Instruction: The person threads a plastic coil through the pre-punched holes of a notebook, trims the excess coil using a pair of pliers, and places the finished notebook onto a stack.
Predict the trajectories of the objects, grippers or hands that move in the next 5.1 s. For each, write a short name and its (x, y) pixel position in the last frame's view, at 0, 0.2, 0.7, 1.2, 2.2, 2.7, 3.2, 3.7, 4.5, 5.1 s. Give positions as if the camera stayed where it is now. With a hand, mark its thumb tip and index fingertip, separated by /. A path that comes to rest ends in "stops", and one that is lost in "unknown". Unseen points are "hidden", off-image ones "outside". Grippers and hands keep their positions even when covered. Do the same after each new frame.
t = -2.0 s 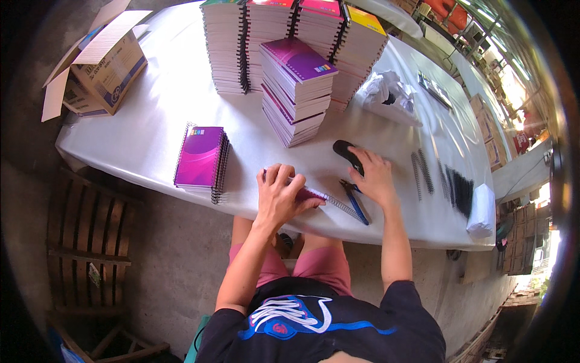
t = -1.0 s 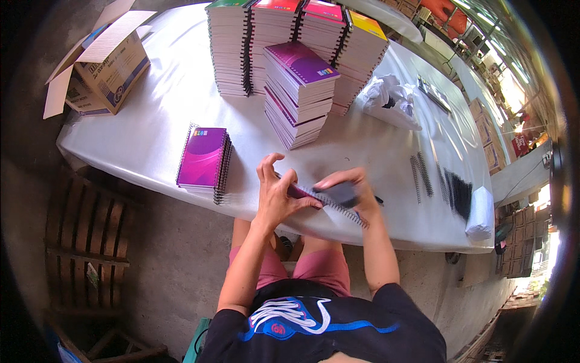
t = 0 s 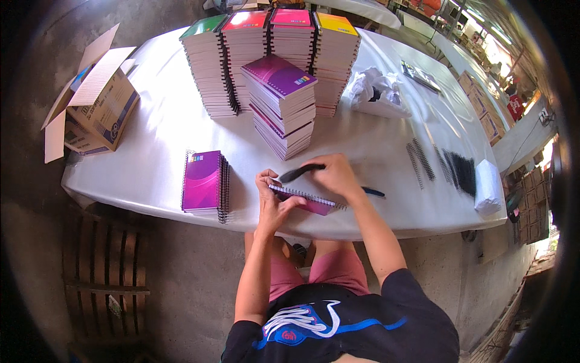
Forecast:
black rubber pad: (300, 172) (349, 149) (342, 161) stops
blue-handled pliers: (370, 191) (370, 191) (342, 210) (304, 217) (367, 200) stops
purple notebook: (304, 201) (305, 198) (288, 177) (286, 173) (256, 188) (212, 178) (209, 178) (199, 179) stops
purple notebook: (279, 75) (279, 75) (279, 75) (279, 75) (279, 75) (279, 75) (279, 75) (295, 69) (298, 208) (298, 206)
black plastic spiral coil: (308, 195) (310, 190) (293, 174) (290, 169) (232, 175) (185, 178) stops
black plastic spiral coil: (414, 165) (414, 165) (414, 165) (414, 165) (414, 165) (414, 165) (414, 165) (414, 165) (411, 163) (336, 201)
left hand: (307, 199)/(273, 178) (286, 183)/(281, 186) (289, 192)/(278, 188) (285, 194)/(279, 189) (203, 212)/(207, 203) (191, 198)/(188, 192) (181, 202)/(186, 188) (187, 209)/(156, 207) (311, 217)/(291, 197) (320, 207)/(294, 198)
right hand: (314, 172)/(307, 164) (362, 162)/(365, 142) (336, 215)/(335, 195) (304, 229)/(298, 207) (277, 182)/(280, 154) (212, 160)/(211, 146) (214, 147)/(220, 126) (311, 67)/(324, 64) (407, 161)/(411, 155) (332, 205)/(329, 196)

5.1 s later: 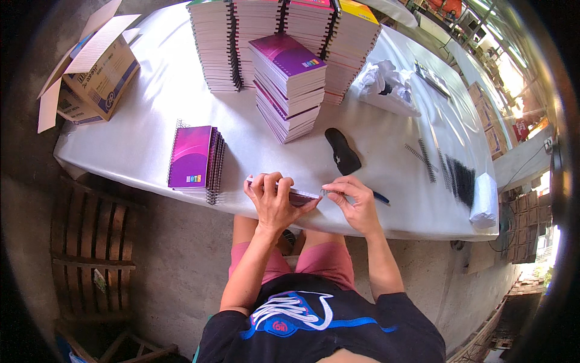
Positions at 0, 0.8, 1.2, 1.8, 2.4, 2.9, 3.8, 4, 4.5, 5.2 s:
black rubber pad: (343, 152) (343, 152) (340, 153) (327, 203) (322, 205) (296, 176) (371, 157) stops
blue-handled pliers: (379, 197) (379, 197) (379, 197) (379, 197) (379, 197) (379, 197) (361, 189) (355, 199) (297, 207) (367, 186)
purple notebook: (292, 193) (296, 194) (298, 195) (295, 196) (294, 194) (298, 193) (292, 186) (289, 175) (290, 165) (208, 168)
black plastic spiral coil: (333, 193) (328, 204) (333, 211) (337, 218) (335, 212) (318, 199) (297, 177) (296, 168) (294, 163) (193, 151)
left hand: (316, 197)/(289, 185) (318, 204)/(293, 180) (315, 205)/(289, 184) (315, 204)/(285, 186) (310, 203)/(282, 185) (306, 202)/(267, 170) (277, 185)/(273, 181) (281, 184)/(272, 173) (279, 190)/(272, 173) (163, 200)/(157, 182)
right hand: (328, 196)/(327, 187) (328, 196)/(324, 194) (352, 149)/(337, 140) (334, 207)/(326, 201) (322, 198)/(309, 187) (310, 184)/(292, 175) (362, 195)/(376, 170) (350, 211)/(359, 192) (296, 224)/(294, 197) (360, 198)/(367, 183)

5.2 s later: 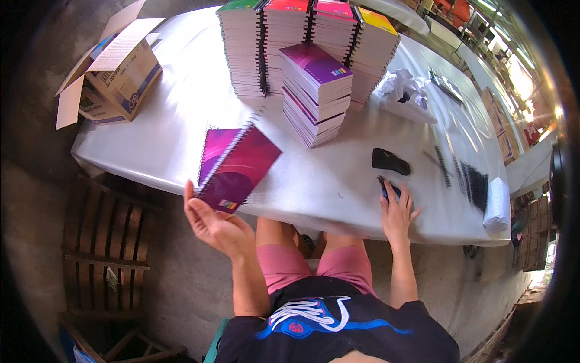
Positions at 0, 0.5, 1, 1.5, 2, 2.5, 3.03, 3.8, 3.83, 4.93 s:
purple notebook: (237, 170) (214, 175) (206, 177) (203, 178) (193, 157) (230, 141) (224, 158) (225, 157) (223, 157) (217, 158)
purple notebook: (315, 63) (315, 63) (315, 63) (315, 63) (315, 63) (315, 63) (315, 63) (315, 63) (315, 63) (324, 162)
black plastic spiral coil: (227, 152) (193, 159) (184, 160) (180, 162) (169, 149) (254, 142) (244, 164) (245, 164) (244, 163) (235, 163)
left hand: (194, 199)/(187, 181) (173, 207)/(167, 197) (173, 209)/(167, 199) (171, 213)/(164, 203) (166, 196)/(161, 189) (171, 162)/(165, 151) (191, 174)/(201, 160) (191, 179)/(205, 157) (187, 184)/(198, 159) (303, 164)/(305, 157)
right hand: (379, 200)/(386, 186) (334, 200)/(338, 195) (339, 195)/(339, 190) (433, 88)/(433, 87) (239, 176)/(244, 102) (229, 133)/(235, 99) (233, 122)/(234, 121) (247, 122)/(238, 123) (245, 123)/(240, 119) (356, 185)/(365, 151)

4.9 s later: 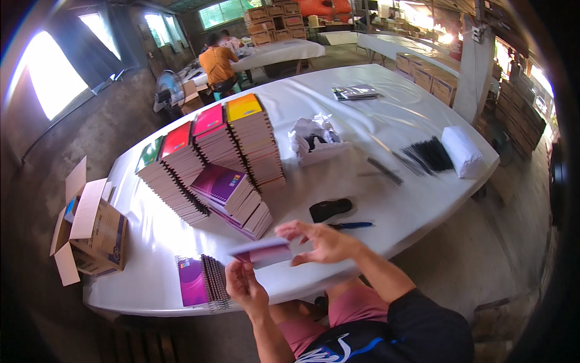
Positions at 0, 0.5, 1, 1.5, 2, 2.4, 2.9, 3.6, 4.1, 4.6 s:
black rubber pad: (330, 210) (330, 210) (330, 210) (330, 210) (330, 210) (330, 210) (314, 242) (284, 267) (281, 263) (266, 280)
purple notebook: (261, 252) (269, 280) (278, 271) (277, 271) (278, 270) (281, 272) (287, 271) (274, 275) (275, 275) (263, 277)
black plastic spiral coil: (370, 174) (368, 167) (346, 185) (298, 256) (297, 262) (315, 266) (313, 266) (314, 272) (304, 273) (296, 274)
left hand: (243, 264)/(242, 258) (278, 275)/(261, 271) (291, 264)/(273, 268) (294, 263)/(277, 265) (293, 266)/(271, 265) (291, 269)/(270, 270) (298, 272)/(272, 271) (292, 274)/(269, 275) (290, 273)/(261, 271) (285, 276)/(244, 262)
right hand: (291, 257)/(285, 227) (374, 179)/(375, 166) (350, 192)/(341, 180) (298, 258)/(291, 253) (292, 264)/(291, 257) (312, 243)/(302, 228) (312, 246)/(298, 239) (306, 264)/(285, 266) (303, 260)/(280, 261) (279, 263)/(261, 263)

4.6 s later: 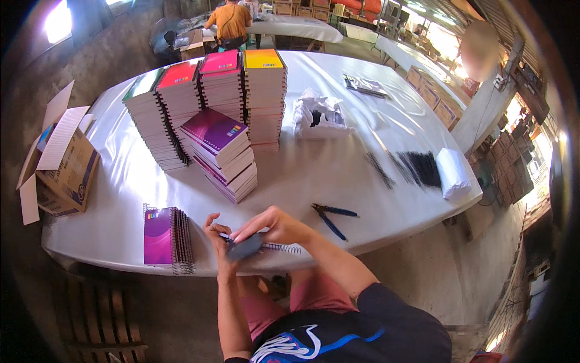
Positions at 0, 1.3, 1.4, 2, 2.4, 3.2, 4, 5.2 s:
black rubber pad: (245, 247) (335, 172) stops
blue-handled pliers: (331, 216) (293, 236) (264, 252) (253, 273) (315, 219) (331, 221) stops
purple notebook: (236, 242) (242, 223) (244, 218) (237, 219) (223, 229) (168, 231) (169, 230) (158, 232)
black plastic spiral coil: (275, 247) (245, 215) (244, 217) (241, 218) (211, 221) (148, 231) (147, 222) (143, 232)
left hand: (261, 247)/(220, 222) (241, 234)/(228, 225) (242, 235)/(229, 225) (244, 240)/(233, 233) (196, 246)/(189, 238) (144, 255)/(140, 246) (142, 247)/(151, 234) (126, 294)/(120, 282)
right hand: (258, 231)/(240, 227) (299, 240)/(293, 221) (278, 258)/(269, 239) (266, 267)/(255, 254) (310, 227)/(311, 211) (165, 212)/(166, 199) (163, 210)/(165, 199) (235, 121)/(251, 104)

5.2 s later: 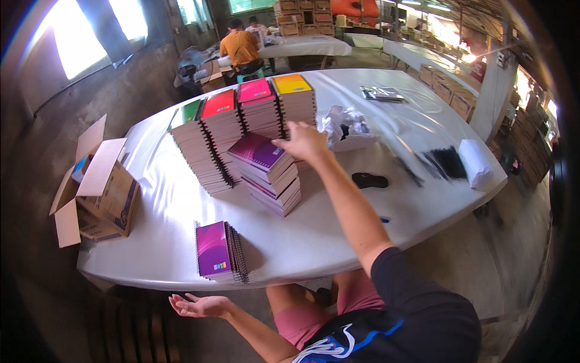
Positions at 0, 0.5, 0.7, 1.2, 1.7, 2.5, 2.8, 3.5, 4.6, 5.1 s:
black rubber pad: (370, 181) (370, 181) (370, 181) (370, 181) (370, 181) (370, 181) (370, 181) (354, 180) (309, 233) (307, 247)
purple notebook: (258, 151) (253, 146) (264, 234) (300, 248) (288, 254) (305, 249) (307, 248) (306, 255) (306, 250) (315, 255)
black plastic spiral coil: hidden hidden hidden (394, 167) (381, 185) (337, 237) (333, 239) (350, 252) (334, 242) (336, 246)
left hand: (176, 309)/(169, 299) (215, 293)/(191, 276) (269, 243)/(263, 232) (314, 252)/(285, 247) (306, 245)/(285, 250) (328, 243)/(306, 243) (325, 243)/(304, 244) (327, 250)/(296, 253) (322, 250)/(285, 244) (319, 252)/(274, 240)
right hand: (274, 144)/(286, 127) (274, 138)/(285, 139) (308, 231)/(313, 219) (395, 175)/(396, 166) (358, 202)/(350, 182) (332, 239)/(324, 236) (331, 236)/(325, 231) (362, 193)/(354, 184) (324, 236)/(309, 233) (308, 242)/(296, 237)

